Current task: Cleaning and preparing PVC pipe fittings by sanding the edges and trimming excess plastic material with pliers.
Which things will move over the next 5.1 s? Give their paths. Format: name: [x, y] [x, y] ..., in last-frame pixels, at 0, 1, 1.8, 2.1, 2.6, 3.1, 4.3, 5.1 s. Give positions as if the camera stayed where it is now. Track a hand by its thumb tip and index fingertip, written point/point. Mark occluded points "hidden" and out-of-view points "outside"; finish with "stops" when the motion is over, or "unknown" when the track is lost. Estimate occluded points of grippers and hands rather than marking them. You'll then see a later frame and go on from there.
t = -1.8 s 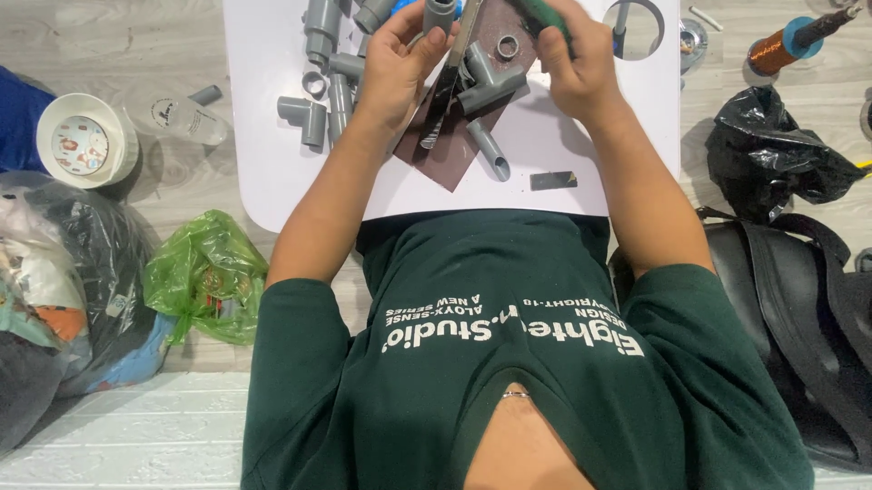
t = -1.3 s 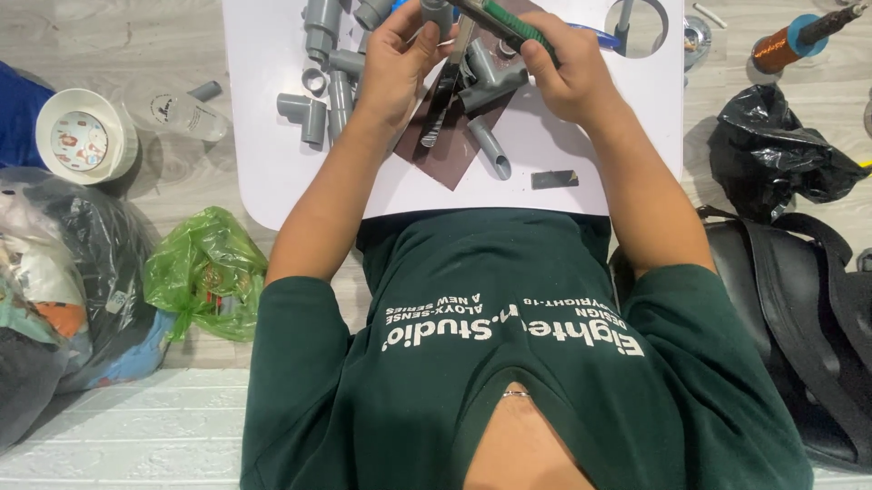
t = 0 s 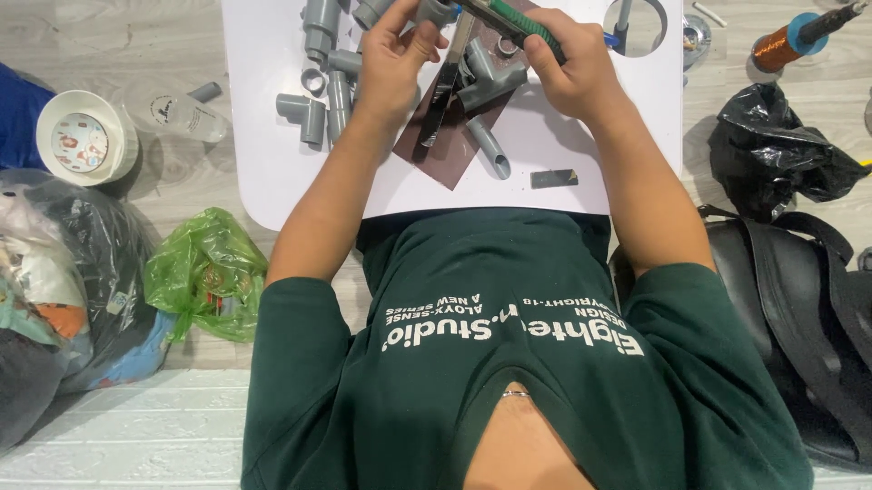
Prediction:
green-handled utility knife: [515, 22] [504, 13] [506, 18] [505, 18] [504, 8] [503, 9] [496, 17] [503, 19]
left hand: [433, 21]/outside [435, 21]/outside [432, 19]/[438, 2] [432, 20]/[435, 0] [430, 9]/outside [433, 13]/outside [429, 13]/[438, 7] [423, 6]/outside
right hand: [529, 39]/[516, 27] [521, 28]/[514, 22] [518, 34]/[511, 34] [518, 33]/[511, 32] [516, 22]/[509, 24] [509, 36]/[508, 27] [521, 33]/[507, 23] [520, 38]/[511, 16]

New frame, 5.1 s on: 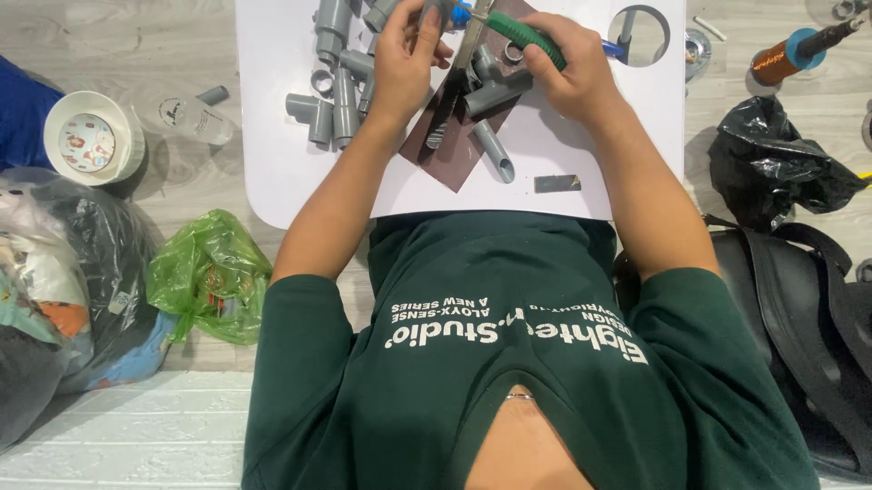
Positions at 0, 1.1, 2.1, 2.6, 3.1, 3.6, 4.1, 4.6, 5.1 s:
gray PVC pipe fitting: [436, 14] [447, 21] [411, 16] [432, 20] [435, 20] [411, 20] [412, 20] [409, 20] [393, 18]
green-handled utility knife: [512, 29] [558, 21] [549, 25] stops
metal file with black handle: [458, 68] [458, 68] [460, 69] [495, 47] [538, 21] [498, 22] [489, 28] [496, 25] [499, 21]
left hand: [434, 15]/[440, 3] [455, 29]/[451, 13] [409, 10]/outside [425, 19]/[440, 11] [427, 14]/[447, 27] [403, 7]/[422, 26] [405, 7]/[414, 6] [397, 6]/[409, 7] [386, 4]/[394, 0]
right hand: [528, 47]/[519, 26] [554, 22]/[569, 7] [450, 120]/[446, 117] outside [560, 42]/[576, 45] [533, 44]/[545, 49] [517, 53]/[526, 55] [528, 49]/[535, 51] [536, 46]/[541, 51]

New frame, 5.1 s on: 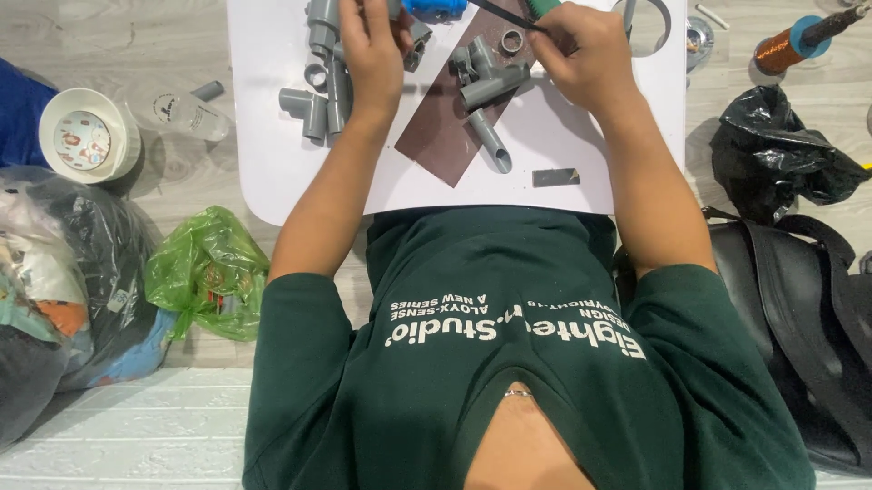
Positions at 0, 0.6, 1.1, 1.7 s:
gray PVC pipe fitting: [387, 8] [421, 12] [420, 14] [389, 11]
left hand: outside [413, 5]/outside [407, 2]/[415, 6] outside

